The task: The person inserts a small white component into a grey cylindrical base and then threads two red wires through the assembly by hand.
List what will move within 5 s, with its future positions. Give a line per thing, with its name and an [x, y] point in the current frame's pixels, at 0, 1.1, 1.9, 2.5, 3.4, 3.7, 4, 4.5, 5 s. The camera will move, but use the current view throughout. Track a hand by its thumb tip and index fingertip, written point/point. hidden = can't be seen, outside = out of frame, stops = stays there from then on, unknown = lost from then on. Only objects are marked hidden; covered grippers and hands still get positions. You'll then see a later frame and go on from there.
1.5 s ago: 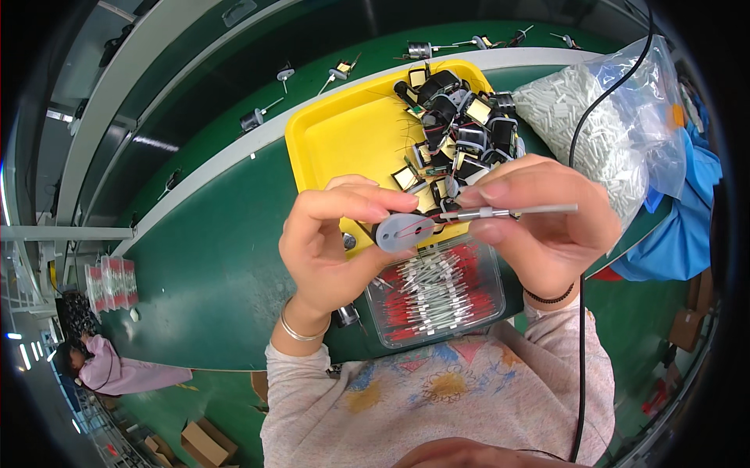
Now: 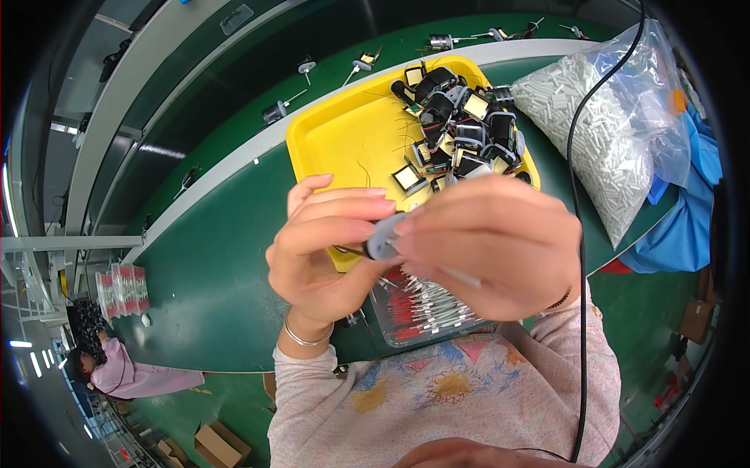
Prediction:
black module with grey base: [382, 238] [358, 269] [343, 196] [320, 79] stops
white rod with red wires: [439, 267] [393, 256] [371, 178] [341, 67] stops
black module with grey base: hidden hidden hidden hidden [322, 251] [334, 252] [333, 258] [350, 236] [364, 237]
white rod with red wires: hidden hidden hidden hidden [392, 197] [394, 198] [462, 191] [457, 248] [420, 264]
left hand: [399, 241]/[349, 222] [397, 275]/[358, 260] [371, 205]/[350, 188] [392, 194]/[405, 181] [370, 278]/[359, 226] [385, 295]/[383, 235] [387, 288]/[385, 230] [401, 242]/[356, 204] [402, 242]/[350, 213]
right hand: [422, 263]/[414, 248] [450, 254]/[427, 239] [396, 191]/[390, 174] [438, 286]/[427, 277] [447, 188]/[433, 176] [425, 220]/[414, 147] [460, 200]/[467, 174] [453, 248]/[467, 230] [448, 270]/[451, 261]

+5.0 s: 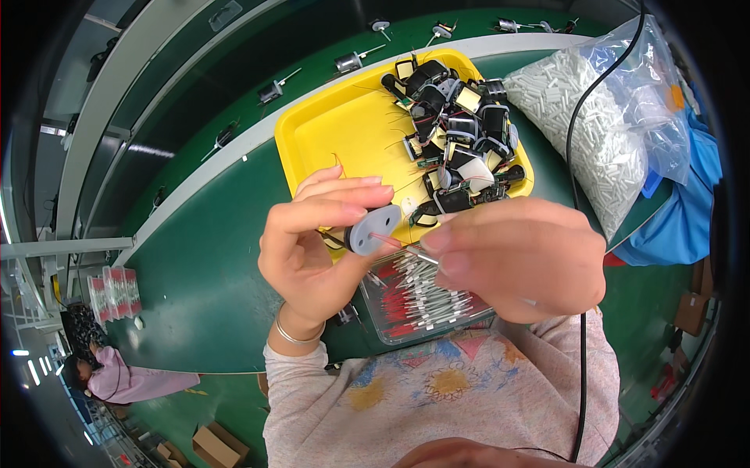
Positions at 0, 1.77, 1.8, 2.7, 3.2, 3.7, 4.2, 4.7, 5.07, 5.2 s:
black module with grey base: [371, 230] [394, 240] [395, 242] [280, 97] [290, 101] stops
white rod with red wires: [429, 259] hidden hidden [296, 83] [310, 83] stops
black module with grey base: [335, 237] [335, 237] [335, 237] [335, 237] [337, 213] [340, 189] [266, 207] [351, 255] [375, 265] [380, 268]
white rod with red wires: hidden hidden hidden hidden hidden hidden [429, 210] [386, 202] [433, 233] [433, 226]
left hand: [400, 235]/[348, 205] [406, 260]/[372, 237] [409, 264]/[373, 238] [318, 131]/[312, 119] [335, 237]/[339, 221] [351, 201]/[344, 169] [285, 225]/[269, 166] [366, 277]/[355, 231] [383, 287]/[389, 244] [388, 295]/[396, 249]
right hand: [449, 264]/[455, 255] [449, 234]/[433, 228] [449, 235]/[432, 230] [441, 282]/[430, 271] [427, 273]/[420, 263] [378, 289]/[384, 276] [423, 233]/[434, 224] [410, 203]/[408, 191] [412, 243]/[409, 217] [416, 254]/[413, 222]

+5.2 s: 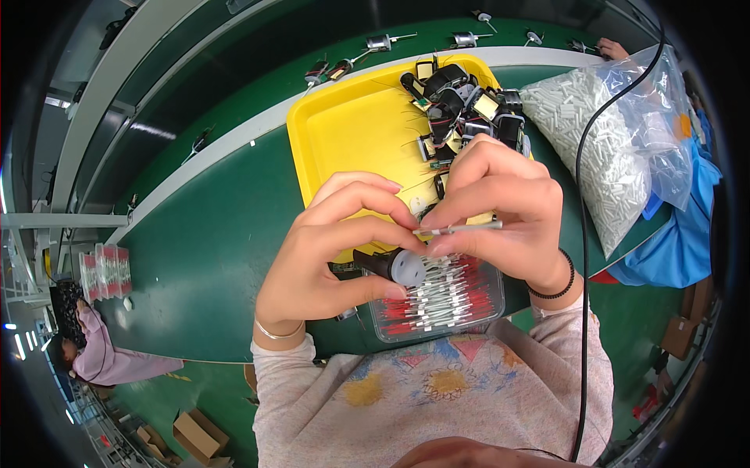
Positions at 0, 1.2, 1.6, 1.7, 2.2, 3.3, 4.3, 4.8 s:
black module with grey base: [394, 267] [393, 234] [401, 235] [400, 234] [395, 233] [395, 235] [403, 241] [398, 241]
white rod with red wires: [451, 229] [472, 270] [454, 272] [451, 272] [434, 277] [417, 274] [402, 237] [404, 234]
left hand: [397, 295]/[412, 249] [409, 246]/[391, 205] [407, 244]/[398, 216] [405, 243]/[395, 215] [405, 242]/[382, 211] [404, 249]/[376, 213] [417, 264]/[384, 216] [403, 258]/[378, 241]
right hand: [433, 256]/[435, 224] [470, 273]/[500, 258] [465, 279]/[486, 267] [461, 281]/[483, 268] [452, 282]/[476, 275] [467, 289]/[471, 281] [444, 240]/[443, 222] [455, 236]/[437, 223]

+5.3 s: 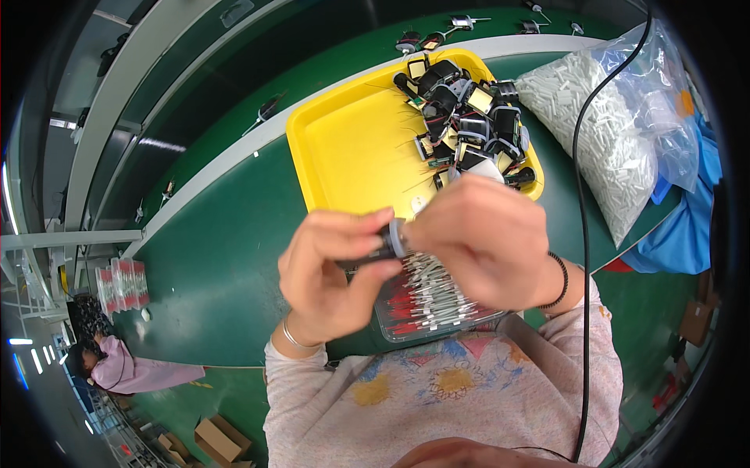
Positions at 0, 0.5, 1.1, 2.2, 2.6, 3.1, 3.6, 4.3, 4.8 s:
black module with grey base: [379, 243] [337, 154] [304, 85] stops
black module with grey base: [434, 213] [434, 213] [423, 205] [350, 240] [358, 265] [368, 221] [377, 234] stops
white rod with red wires: hidden hidden hidden [413, 181] [442, 215] [497, 226] [454, 281] [429, 281] [427, 277]
left hand: [398, 257]/[365, 237] [324, 93]/[319, 80] [403, 207]/[402, 199] [381, 269]/[377, 212] [381, 309]/[397, 252] [397, 239]/[381, 192] [399, 236]/[356, 210] [397, 237]/[352, 217] [398, 240]/[349, 218]
right hand: [422, 232]/[412, 224] [445, 276]/[431, 262] [450, 285]/[444, 278] [451, 175]/[452, 163] [419, 221]/[409, 206] [480, 221]/[499, 199] [449, 274]/[470, 272] [443, 290]/[448, 279] [437, 280]/[444, 275]

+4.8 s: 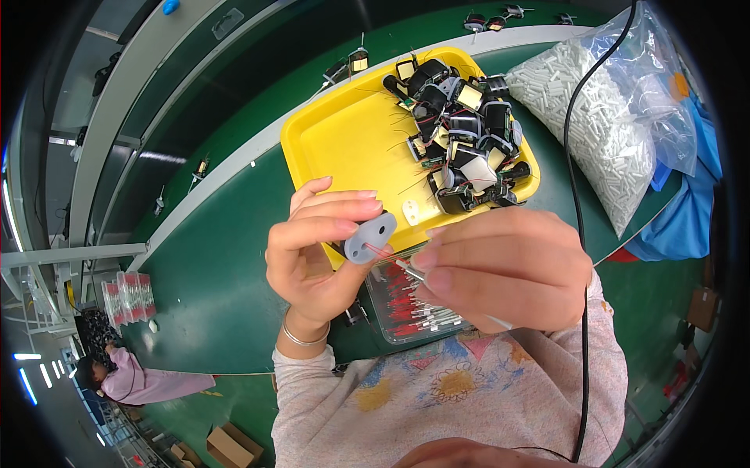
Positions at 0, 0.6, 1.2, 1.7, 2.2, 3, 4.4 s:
black module with grey base: [369, 239] [369, 239] [369, 243] [369, 252] [312, 122] [270, 113] [270, 113]
white rod with red wires: [422, 277] [422, 272] [398, 239] [367, 148] [350, 101] [265, 127] [265, 127]
left hand: [393, 242]/[343, 223] [393, 242]/[343, 225] [383, 258]/[349, 236] [385, 265]/[358, 243] [335, 123]/[325, 115] [436, 210]/[447, 194] [293, 205]/[292, 158]
right hand: [432, 280]/[437, 276] [453, 287]/[432, 260] [441, 242]/[419, 236] [430, 233]/[415, 234] [413, 139]/[410, 96] [450, 293]/[438, 286] [440, 131]/[443, 123]

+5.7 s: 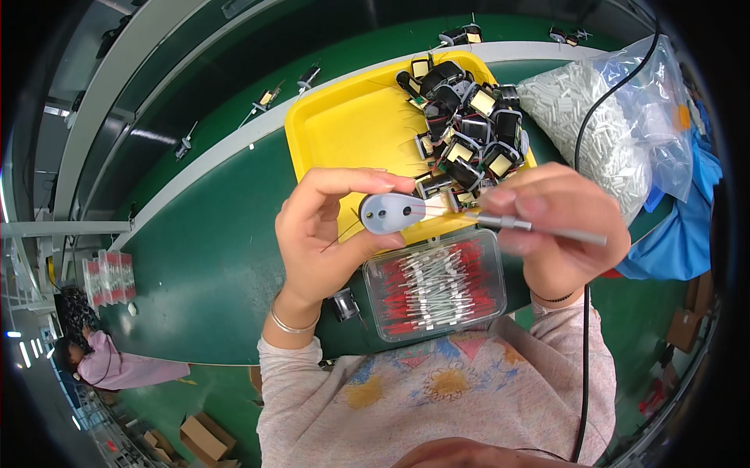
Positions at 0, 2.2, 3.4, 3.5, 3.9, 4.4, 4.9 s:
black module with grey base: [390, 213] [361, 245] [311, 273] [304, 273] [316, 293] [281, 160] [239, 110]
white rod with red wires: [525, 227] [432, 310] [345, 269] [338, 268] [335, 199] [335, 142] [245, 115]
left hand: [408, 243]/[384, 182] [378, 257]/[344, 223] [335, 299]/[294, 263] [330, 293]/[293, 265] [339, 302]/[301, 290] [296, 164]/[283, 149] [357, 192]/[349, 176]
right hand: [492, 238]/[518, 199] [443, 313]/[432, 308] [386, 281]/[360, 273] [387, 275]/[356, 274] [384, 297]/[350, 285] [378, 190]/[369, 160] [430, 295]/[417, 285]

